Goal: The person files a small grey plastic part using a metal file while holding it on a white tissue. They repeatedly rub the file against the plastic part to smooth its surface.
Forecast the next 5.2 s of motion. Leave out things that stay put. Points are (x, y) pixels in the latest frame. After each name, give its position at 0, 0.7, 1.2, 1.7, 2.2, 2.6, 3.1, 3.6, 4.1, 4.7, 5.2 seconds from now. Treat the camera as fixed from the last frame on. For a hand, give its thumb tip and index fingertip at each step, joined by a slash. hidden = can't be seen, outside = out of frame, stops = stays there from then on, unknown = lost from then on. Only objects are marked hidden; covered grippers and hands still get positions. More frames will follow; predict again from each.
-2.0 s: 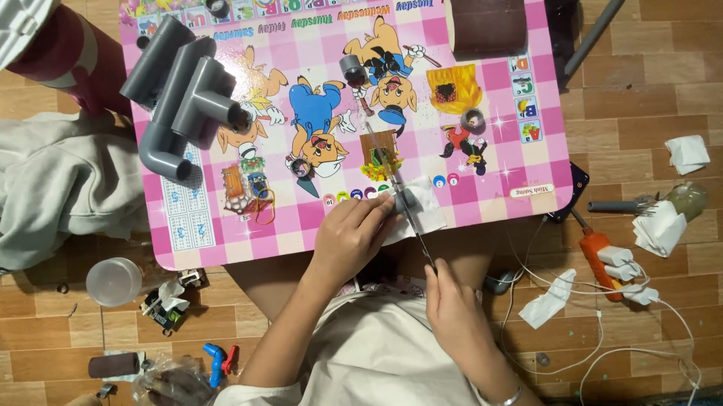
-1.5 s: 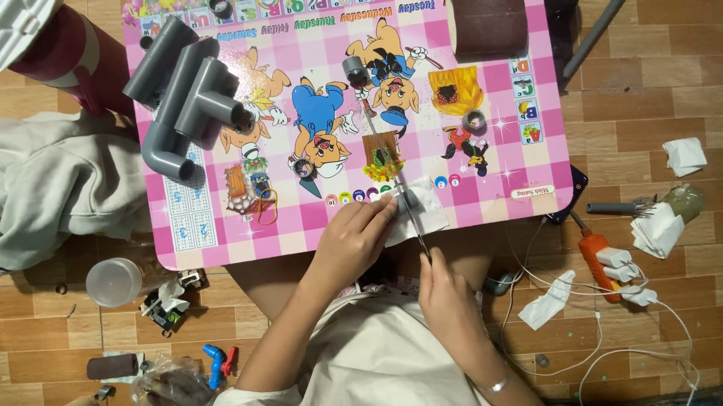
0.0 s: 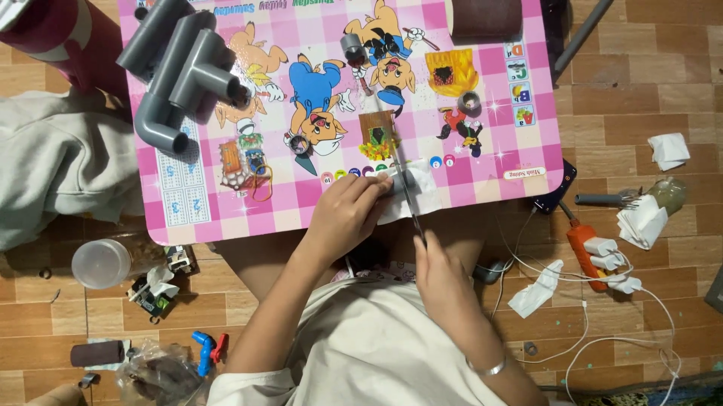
long metal file with black handle: (406, 192) (398, 167) (400, 163) (401, 169) (402, 172) (405, 181) (414, 203) (407, 183) (411, 182) (415, 190) (426, 194)
short grey plastic pipe: (380, 191) (382, 193) (381, 187) (379, 185) (371, 205) (378, 195) (379, 191) stops
left hand: (386, 194)/(387, 185) (390, 196)/(389, 188) (389, 189)/(389, 183) (388, 189)/(387, 178) (369, 250)/(302, 160) (389, 202)/(378, 182) (394, 193)/(387, 171) (388, 194)/(388, 177) stops
right hand: (417, 241)/(421, 235) (413, 217)/(413, 215) (411, 207)/(413, 205) (415, 215)/(415, 215) (415, 235)/(416, 243) (425, 232)/(426, 232) (429, 259)/(435, 260) (425, 245)/(433, 237) (425, 229)/(413, 238) (433, 243)/(406, 236) (435, 258)/(421, 240)

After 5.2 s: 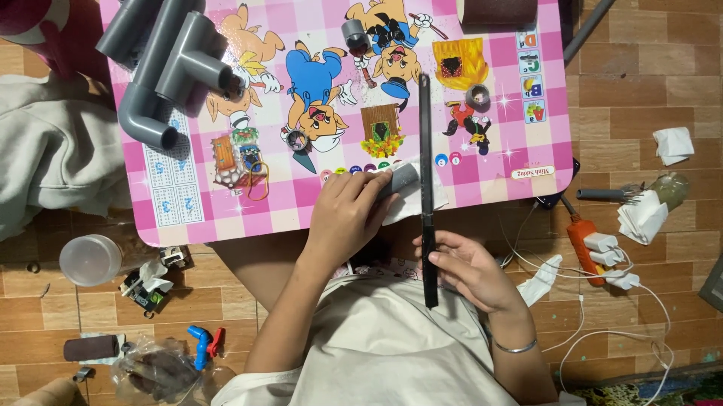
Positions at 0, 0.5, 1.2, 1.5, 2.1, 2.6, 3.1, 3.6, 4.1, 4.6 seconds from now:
long metal file with black handle: (427, 189) (420, 179) (417, 198) (402, 167) (409, 183) (410, 181) (402, 161) (405, 163) (413, 189) (401, 162)
right hand: (435, 256)/(420, 237) (440, 246)/(430, 242) (430, 257)/(426, 259) (418, 216)/(412, 219) (426, 247)/(420, 254) (428, 242)/(421, 247) (416, 210)/(413, 224) (418, 214)/(414, 221) (426, 236)/(427, 235) (417, 209)/(412, 218)

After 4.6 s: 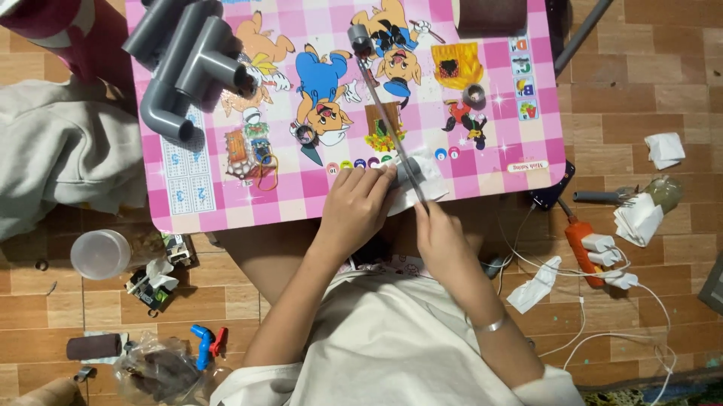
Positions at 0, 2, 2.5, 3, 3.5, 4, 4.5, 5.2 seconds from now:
long metal file with black handle: (404, 160) (439, 281) (438, 285) (430, 292) (432, 292) (441, 284) (434, 283) (410, 268)
left hand: (394, 184)/(394, 168) (418, 309)/(423, 297) (423, 311)/(414, 300) (411, 308)/(407, 297) (393, 330)/(409, 300) (390, 302)/(416, 288) (417, 305)/(414, 283) (416, 286)/(410, 263)

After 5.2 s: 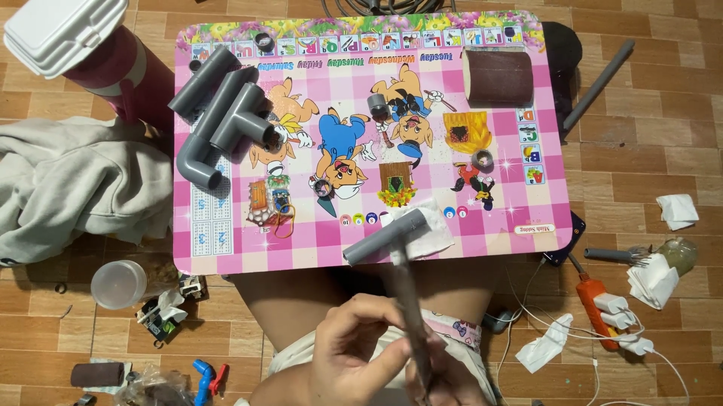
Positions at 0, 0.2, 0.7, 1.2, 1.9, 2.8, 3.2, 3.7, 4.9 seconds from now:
long metal file with black handle: (413, 327) (422, 316) (430, 328) (426, 334) (432, 325) (436, 301) (435, 248) (426, 248) (422, 235)
left hand: (413, 349)/(407, 326) (393, 347)/(413, 329) (409, 370)/(419, 338) (419, 362)/(416, 343) (419, 344)/(421, 329) (391, 303)/(395, 292) (337, 225)/(335, 210) (404, 246)/(396, 224) (403, 242)/(397, 223)
right hand: (433, 358)/(424, 342) (428, 387)/(422, 368) (426, 385)/(417, 360) (425, 378)/(417, 350) (412, 344)/(400, 327) (435, 341)/(425, 335) (450, 312)/(446, 294) (443, 312)/(441, 289) (434, 301)/(427, 312)

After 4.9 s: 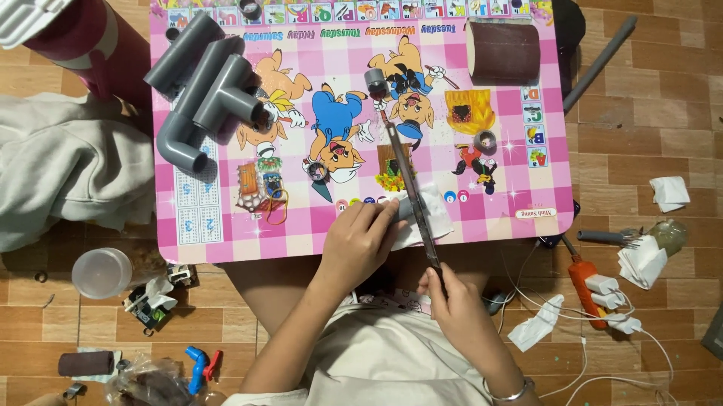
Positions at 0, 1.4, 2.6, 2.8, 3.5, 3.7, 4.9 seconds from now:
long metal file with black handle: (418, 210) (471, 218) (438, 211) (436, 211) (444, 210) (451, 210) (440, 203)
right hand: (429, 277)/(421, 288) (459, 342)/(456, 316) (506, 350)/(425, 328) (505, 342)/(425, 329) (506, 341)/(433, 330) (488, 342)/(436, 323) (447, 280)/(438, 273)

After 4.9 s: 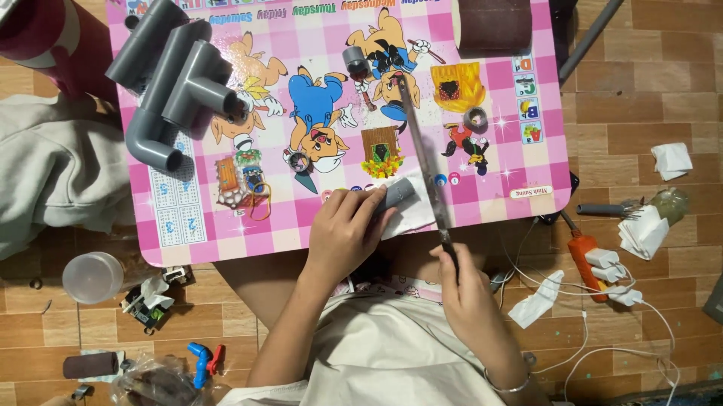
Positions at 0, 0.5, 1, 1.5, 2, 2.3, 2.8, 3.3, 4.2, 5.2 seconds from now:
long metal file with black handle: (430, 184) (406, 194) (396, 169) (397, 167) (398, 169) (394, 171) (406, 178) (397, 165) (410, 197) (405, 200)
right hand: (440, 263)/(431, 256) (428, 273)/(424, 273) (412, 233)/(411, 246) (410, 232)/(412, 229) (412, 233)/(416, 231) (411, 225)/(412, 228) (416, 243)/(408, 256) (411, 225)/(406, 245) (418, 251)/(419, 264) (421, 254)/(420, 272)

